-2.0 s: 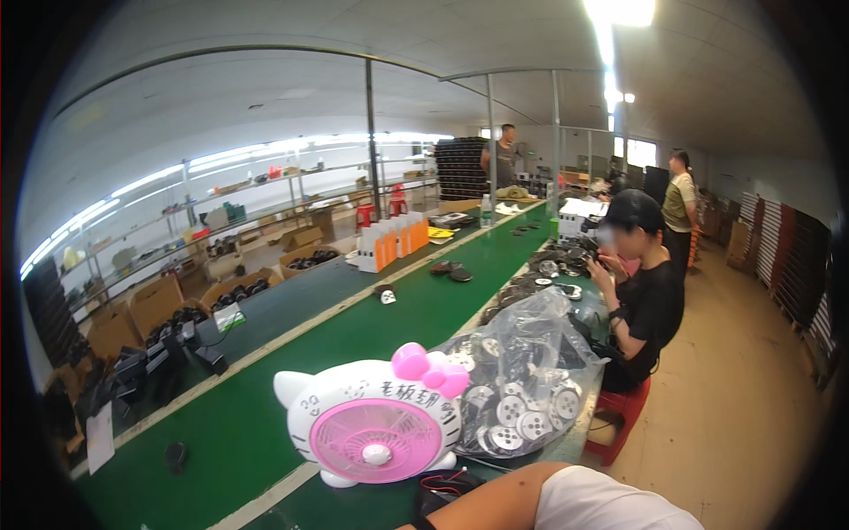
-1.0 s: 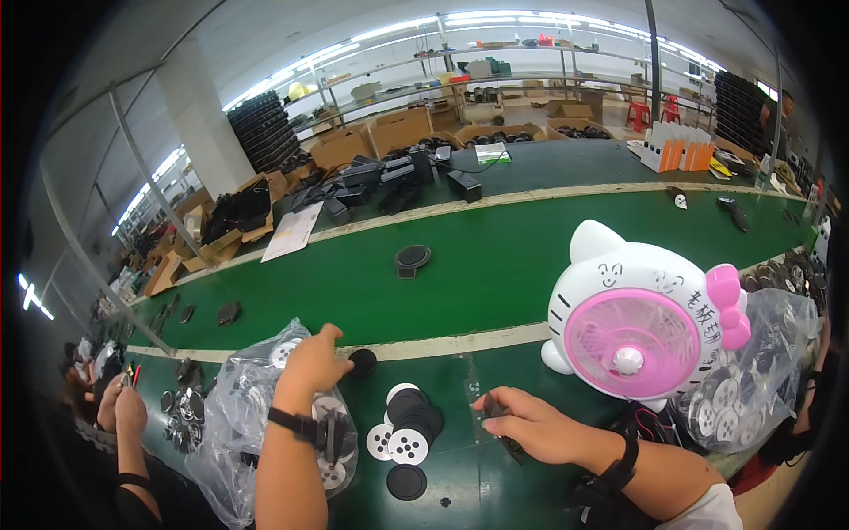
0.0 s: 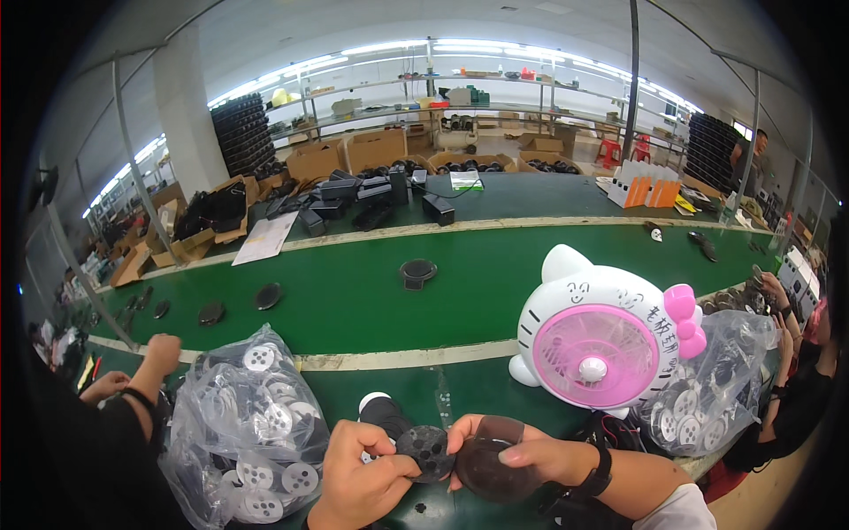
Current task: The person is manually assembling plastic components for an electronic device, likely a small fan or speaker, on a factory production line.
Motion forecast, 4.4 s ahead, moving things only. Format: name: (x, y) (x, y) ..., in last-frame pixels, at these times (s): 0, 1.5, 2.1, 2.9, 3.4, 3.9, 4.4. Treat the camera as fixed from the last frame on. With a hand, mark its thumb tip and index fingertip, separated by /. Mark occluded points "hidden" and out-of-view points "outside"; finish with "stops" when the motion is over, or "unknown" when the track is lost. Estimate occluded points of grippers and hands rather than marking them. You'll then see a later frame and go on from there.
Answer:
smoky round plastic cover: (497, 461) (475, 428) hidden hidden hidden hidden hidden
left hand: (405, 473)/(407, 471) (417, 519)/(432, 442) (443, 464)/(462, 445) (425, 449)/(443, 425) (410, 442)/(423, 415) (382, 440)/(386, 411) (371, 432)/(379, 398)
right hand: (503, 452)/(447, 452) (471, 385)/(455, 407) (423, 482)/(395, 453) (429, 418)/(400, 426) (434, 440)/(406, 417) (420, 444)/(405, 417) (439, 432)/(423, 392)

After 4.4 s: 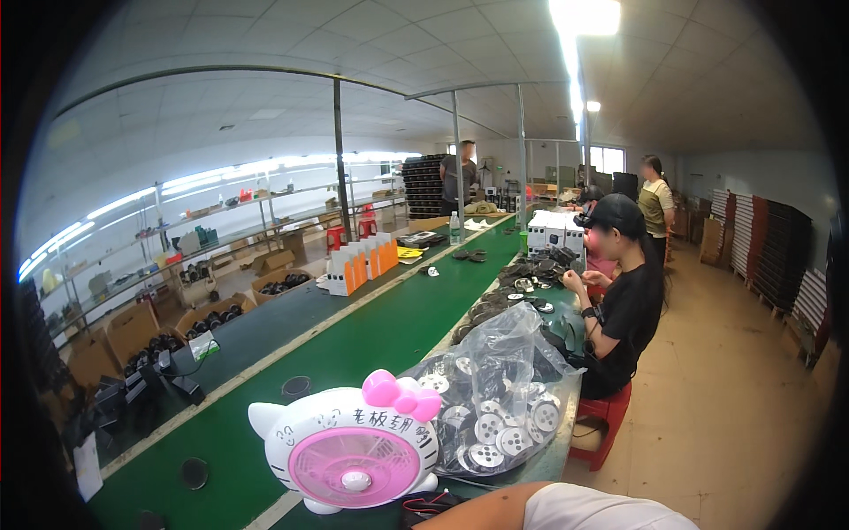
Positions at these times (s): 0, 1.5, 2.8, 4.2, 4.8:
smoky round plastic cover: hidden (153, 525) (189, 498) outside outside
right hand: outside outside (208, 504)/(190, 466) outside unknown

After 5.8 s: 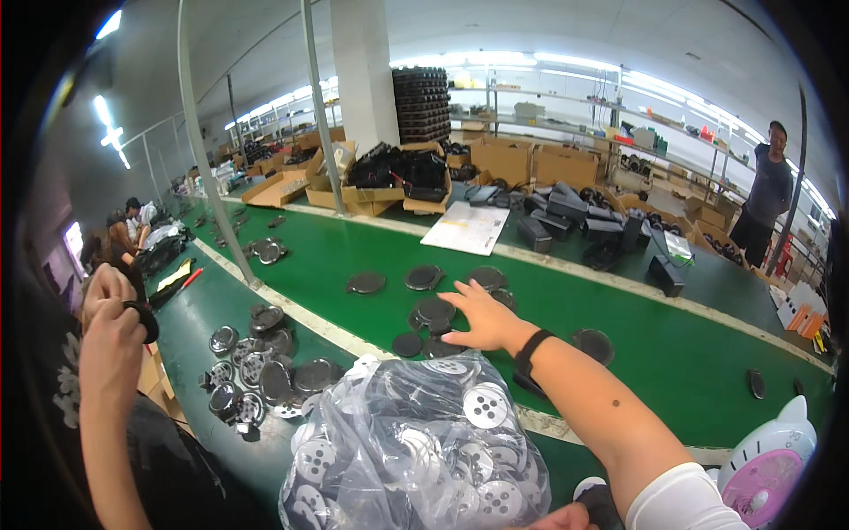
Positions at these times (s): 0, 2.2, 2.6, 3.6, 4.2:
smoky round plastic cover: (487, 280) (534, 311) (551, 315) hidden hidden
smoky round plastic cover: (435, 313) (544, 346) (559, 340) hidden hidden
black pad with white backing: (406, 344) (406, 344) (406, 344) (406, 344) (476, 338)
left hand: (137, 306)/(142, 315) (171, 291)/(171, 288) (408, 476)/(488, 471) outside outside
right hand: (448, 344)/(443, 295) (519, 340)/(545, 306) (545, 326)/(563, 324) (467, 351)/(475, 346) (467, 347)/(471, 339)

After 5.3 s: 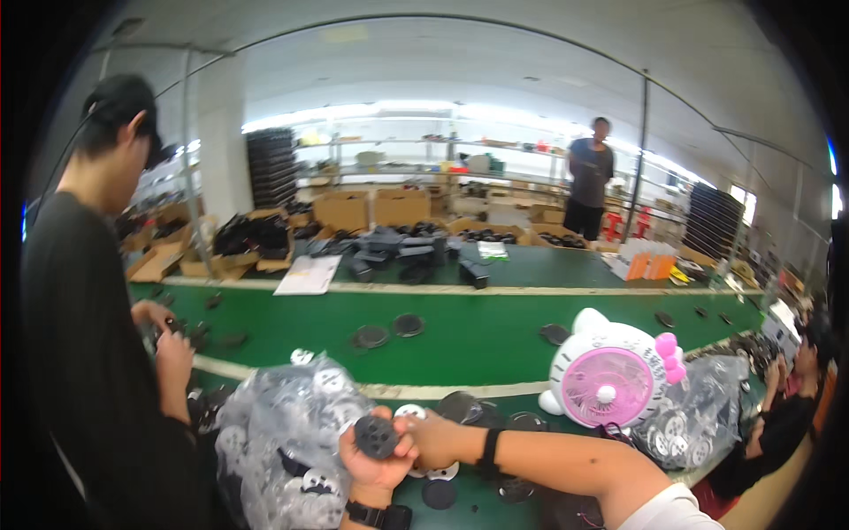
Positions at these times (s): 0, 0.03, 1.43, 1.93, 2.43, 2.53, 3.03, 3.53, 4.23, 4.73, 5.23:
black round adhesive pad: (375, 436) (377, 435) (439, 439) (426, 432) (430, 446) (446, 450) (462, 464) (462, 457) (455, 448) (479, 457) (480, 452)
smoky round plastic cover: (460, 408) (460, 408) (460, 408) (470, 416) (508, 419) (508, 425) (514, 425) (502, 445) (506, 448) (495, 446) (490, 445)
left hand: (345, 426)/(381, 416) (346, 425)/(381, 415) (417, 439)/(437, 415) (399, 428)/(437, 409) (407, 451)/(417, 414) (428, 457)/(427, 423) (442, 463)/(425, 443) (449, 455)/(448, 435) (446, 458)/(433, 435) (474, 476)/(466, 448) (480, 466)/(465, 443)
right hand: (412, 462)/(406, 446) (413, 464)/(405, 449) (495, 493)/(479, 443) (497, 452)/(483, 421) (540, 375)/(489, 373) (537, 383)/(487, 381) (547, 404)/(480, 408) (503, 495)/(472, 426) (504, 488)/(480, 433) (533, 485)/(464, 431) (523, 482)/(462, 433)

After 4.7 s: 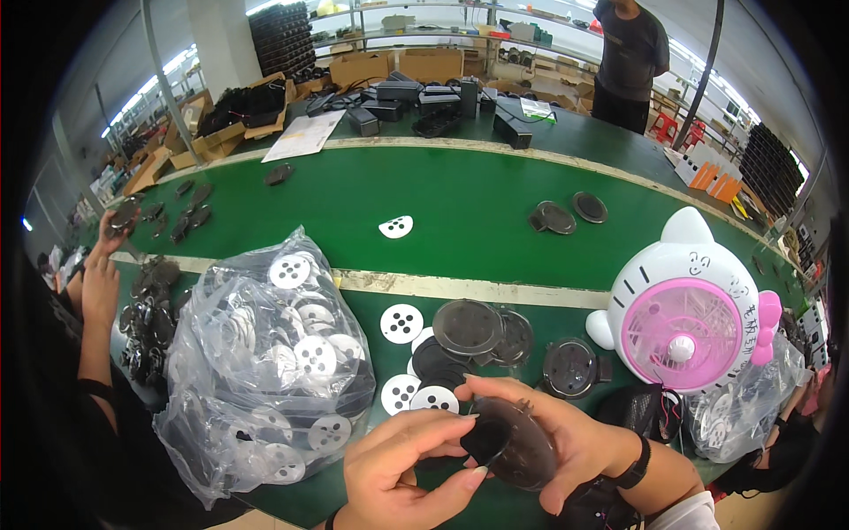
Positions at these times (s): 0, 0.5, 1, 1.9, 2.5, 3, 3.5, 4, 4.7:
black round adhesive pad: (486, 439) (487, 437) (484, 440) (494, 442) (488, 433) (486, 446) (504, 474) (499, 363) hidden
smoky round plastic cover: (513, 443) (505, 435) (488, 429) (476, 437) (478, 432) (486, 447) (507, 485) (512, 371) (588, 263)
left hand: (472, 466)/(466, 422) (482, 462)/(465, 415) (508, 467)/(480, 414) (461, 427)/(432, 400) (420, 432)/(454, 404) (489, 440)/(462, 424) (507, 478)/(482, 442) (485, 356)/(470, 347) (390, 413)/(386, 398)
right hand: (556, 520)/(470, 379) (543, 514)/(467, 378) (530, 508)/(466, 369) (490, 469)/(451, 404) (505, 448)/(494, 405) (491, 436)/(494, 422) (510, 477)/(507, 433) (532, 426)/(561, 335) (536, 426)/(539, 396)

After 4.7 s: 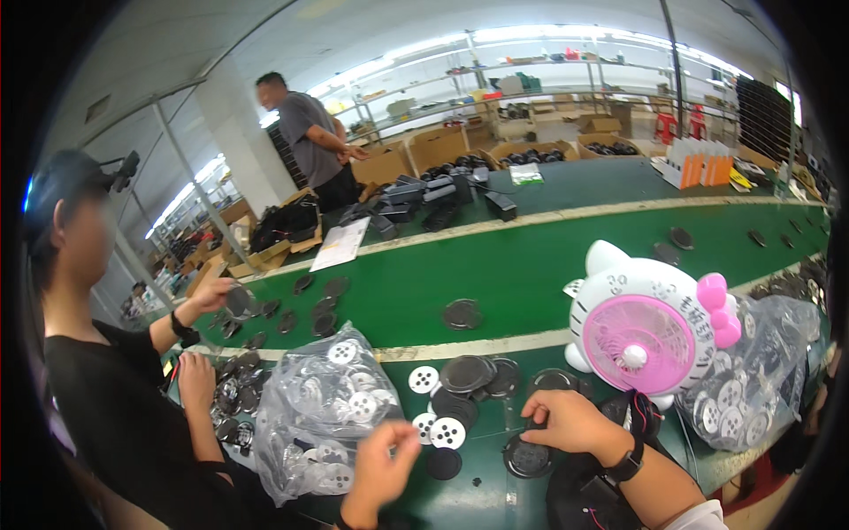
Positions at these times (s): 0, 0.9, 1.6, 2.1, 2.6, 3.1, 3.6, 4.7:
left hand: (414, 438)/(412, 429) (438, 483)/(419, 474) (496, 423)/(482, 417) unknown

